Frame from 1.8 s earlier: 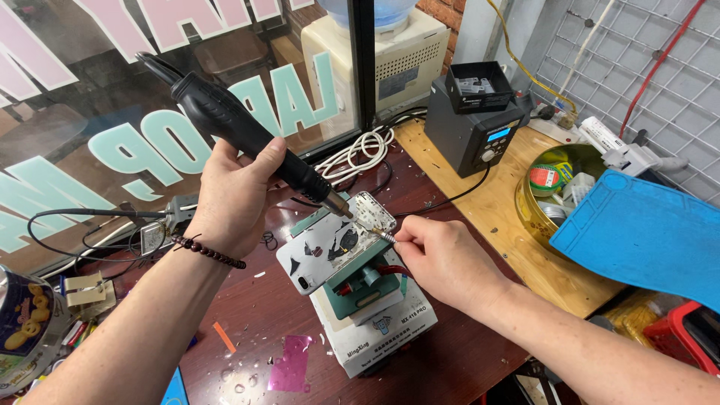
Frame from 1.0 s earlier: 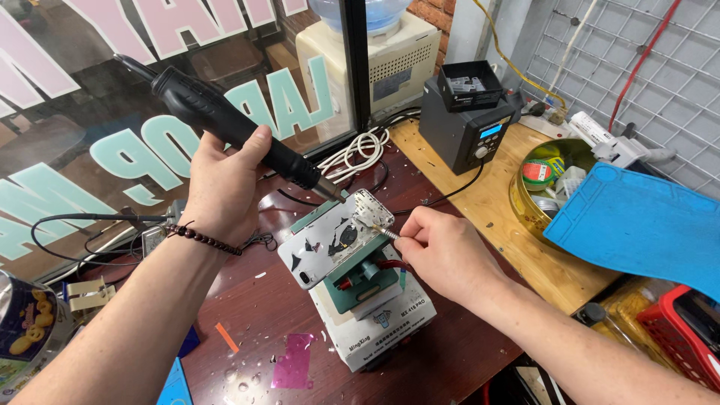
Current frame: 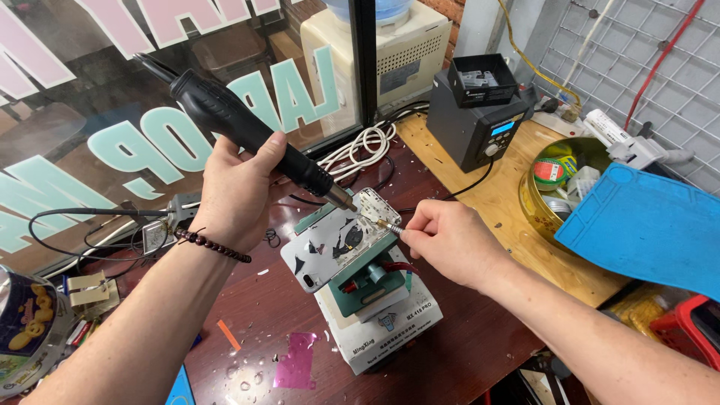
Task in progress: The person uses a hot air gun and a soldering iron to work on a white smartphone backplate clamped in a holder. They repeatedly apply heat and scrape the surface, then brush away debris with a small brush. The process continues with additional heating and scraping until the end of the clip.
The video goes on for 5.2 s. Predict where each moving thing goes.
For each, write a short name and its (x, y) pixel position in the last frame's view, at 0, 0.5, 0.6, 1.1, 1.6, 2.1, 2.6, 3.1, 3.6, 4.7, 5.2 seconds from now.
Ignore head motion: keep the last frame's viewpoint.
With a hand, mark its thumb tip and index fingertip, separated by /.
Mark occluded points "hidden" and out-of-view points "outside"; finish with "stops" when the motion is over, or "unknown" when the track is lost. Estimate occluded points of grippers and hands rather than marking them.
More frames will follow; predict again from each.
black hot air gun: (245, 129) (251, 128) (248, 126) (250, 120) (252, 116) (243, 105) (247, 120) (249, 118) (245, 104) (226, 129) (231, 127)
thin metal scraper tool: (394, 228) (388, 229) (393, 220) (390, 223) (390, 223) (396, 206) (388, 223) (390, 218) (393, 206) (411, 213) (394, 213)
left hand: (279, 134)/(271, 132) (283, 131)/(276, 131) (278, 129)/(270, 127) (284, 126)/(272, 124) (287, 128)/(276, 124) (280, 108)/(270, 109) (282, 126)/(271, 126) (285, 127)/(275, 126) (279, 109)/(269, 109) (253, 130)/(249, 129) (267, 132)/(257, 129)
right hand: (402, 237)/(414, 243) (399, 234)/(406, 242) (404, 225)/(410, 233) (401, 229)/(412, 234) (403, 233)/(414, 240) (413, 211)/(420, 217) (398, 228)/(411, 234) (400, 223)/(414, 227) (407, 214)/(416, 221) (422, 218)/(430, 225) (405, 218)/(419, 223)

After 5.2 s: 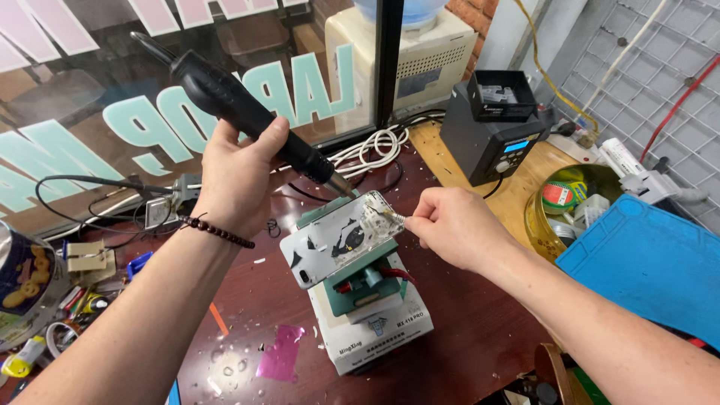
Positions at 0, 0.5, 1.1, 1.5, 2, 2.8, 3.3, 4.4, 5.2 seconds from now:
thin metal scraper tool: (397, 218) (382, 213) (382, 213) (383, 210) (386, 209) (390, 215) (394, 215) (390, 208) (386, 211)
right hand: (408, 225)/(421, 231) (397, 216)/(413, 224) (394, 216)/(409, 223) (397, 210)/(415, 215) (394, 211)/(412, 215) (403, 214)/(418, 223) (403, 213)/(418, 221) (398, 210)/(418, 215) (398, 212)/(414, 221)

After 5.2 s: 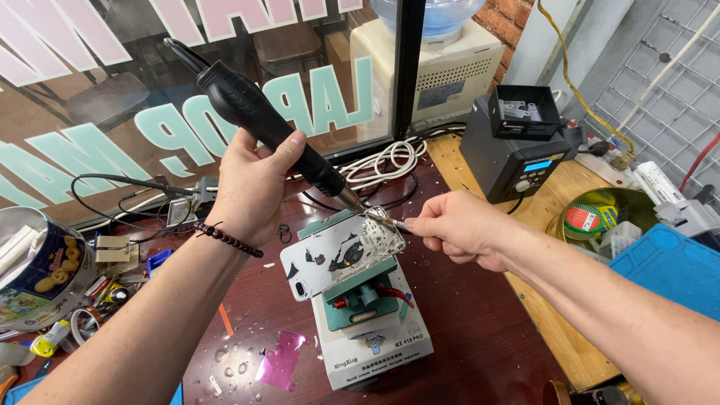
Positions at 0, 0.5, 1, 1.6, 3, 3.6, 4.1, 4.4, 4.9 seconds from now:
black hot air gun: (263, 121) (192, 121) (252, 131) (260, 127) (252, 126) (253, 128) (252, 129) (255, 129) (260, 128)
thin metal scraper tool: (396, 224) (405, 227) (402, 230) (400, 229) (405, 216) stops
left hand: (298, 135)/(289, 130) (222, 121)/(217, 119) (285, 140)/(278, 137) (296, 143)/(287, 138) (288, 140)/(280, 136) (289, 143)/(281, 140) (291, 142)/(281, 137) (295, 143)/(284, 139) (297, 144)/(288, 138)
right hand: (408, 226)/(424, 236) (420, 231)/(432, 243) (415, 232)/(428, 242) (412, 232)/(426, 238) (417, 218)/(429, 218) (416, 217)/(428, 216) (418, 206)/(425, 203) (414, 210)/(421, 208) (412, 212)/(419, 213)

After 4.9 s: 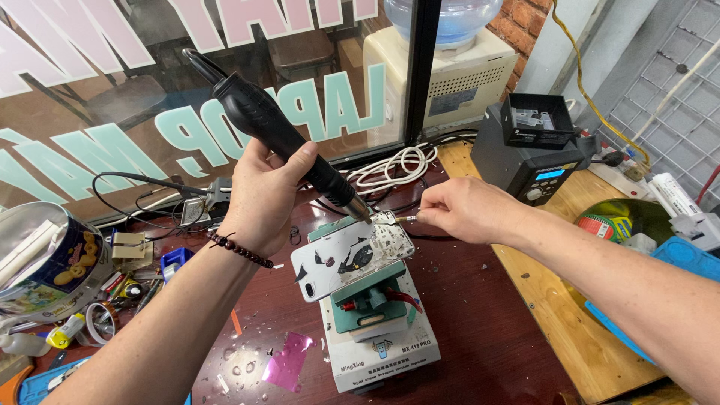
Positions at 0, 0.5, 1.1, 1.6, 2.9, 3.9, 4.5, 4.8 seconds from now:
black hot air gun: (274, 132) (277, 130) (277, 131) (242, 127) (200, 159) (311, 72) (518, 207) (607, 169)
thin metal scraper tool: (409, 218) (412, 220) (411, 221) (410, 221) (418, 231) (537, 147) (562, 237) (632, 203)
left hand: (310, 148)/(302, 142) (313, 146)/(303, 140) (313, 146)/(303, 139) (272, 131)/(265, 129) (229, 157)/(225, 156) (328, 122)/(312, 85) (504, 216)/(528, 211) (552, 240)/(533, 215)
right hand: (421, 218)/(428, 219) (426, 220)/(431, 224) (424, 222)/(433, 237) (423, 222)/(436, 231) (431, 228)/(439, 242) (506, 153)/(495, 173) (528, 257)/(532, 242) (594, 206)/(593, 208)

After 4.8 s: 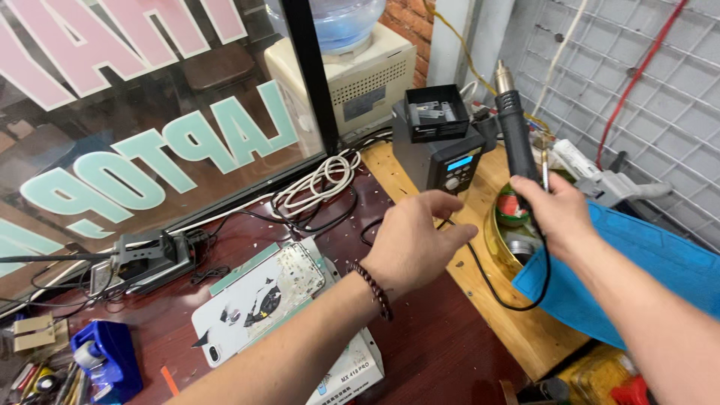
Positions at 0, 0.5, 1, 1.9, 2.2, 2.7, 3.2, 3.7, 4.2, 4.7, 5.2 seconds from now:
black hot air gun: (518, 144) (499, 144) (487, 155) stops
thin metal scraper tool: (546, 171) (523, 169) (399, 191) (156, 369) (166, 377) (190, 379) (122, 372) (242, 277) (256, 251) (177, 275) (180, 266)
orange-handled brush: outside outside outside outside outside outside outside outside (42, 375) (208, 296) (264, 241)
left hand: (470, 230)/(453, 207) (451, 241)/(446, 231) (358, 190)/(364, 192) outside outside outside (70, 404)/(77, 397) (200, 347)/(197, 316) (244, 309)/(248, 296) (201, 293)/(203, 300) (221, 289)/(215, 282)
right hand: (514, 181)/(515, 182) (494, 182)/(508, 167) (401, 180)/(396, 185) (132, 365)/(135, 357) (141, 369)/(145, 366) (170, 368)/(171, 364) (91, 398)/(115, 391) (207, 292)/(208, 306) (227, 272)/(231, 285) (322, 177)/(341, 189) (340, 141)/(348, 147)

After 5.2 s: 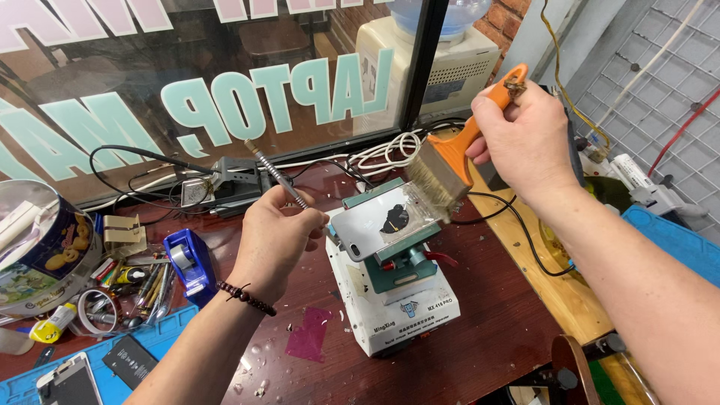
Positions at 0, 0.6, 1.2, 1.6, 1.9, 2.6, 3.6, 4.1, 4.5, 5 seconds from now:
thin metal scraper tool: (288, 189) (325, 193) (314, 190) (290, 196) (275, 206) (296, 213) (342, 222) (343, 220) (331, 213) (327, 210)
orange-handled brush: (459, 150) (467, 154) (448, 176) (474, 154) (443, 188) (470, 170) (489, 163) (486, 156) (478, 156) (468, 151)
left hand: (319, 217)/(313, 211) (346, 220)/(334, 216) (337, 212)/(332, 221) (304, 188)/(308, 212) (291, 198)/(294, 222) (313, 222)/(315, 227) (363, 266)/(335, 211) (362, 268)/(333, 212) (357, 259)/(328, 229) (348, 251)/(332, 227)
right hand: (471, 103)/(470, 112) (492, 108)/(491, 115) (479, 132)/(479, 138) (514, 110)/(512, 117) (472, 139)/(473, 144) (498, 127)/(501, 134) (520, 120)/(517, 129) (515, 115)/(513, 126) (488, 106)/(492, 114) (486, 105)/(487, 110)

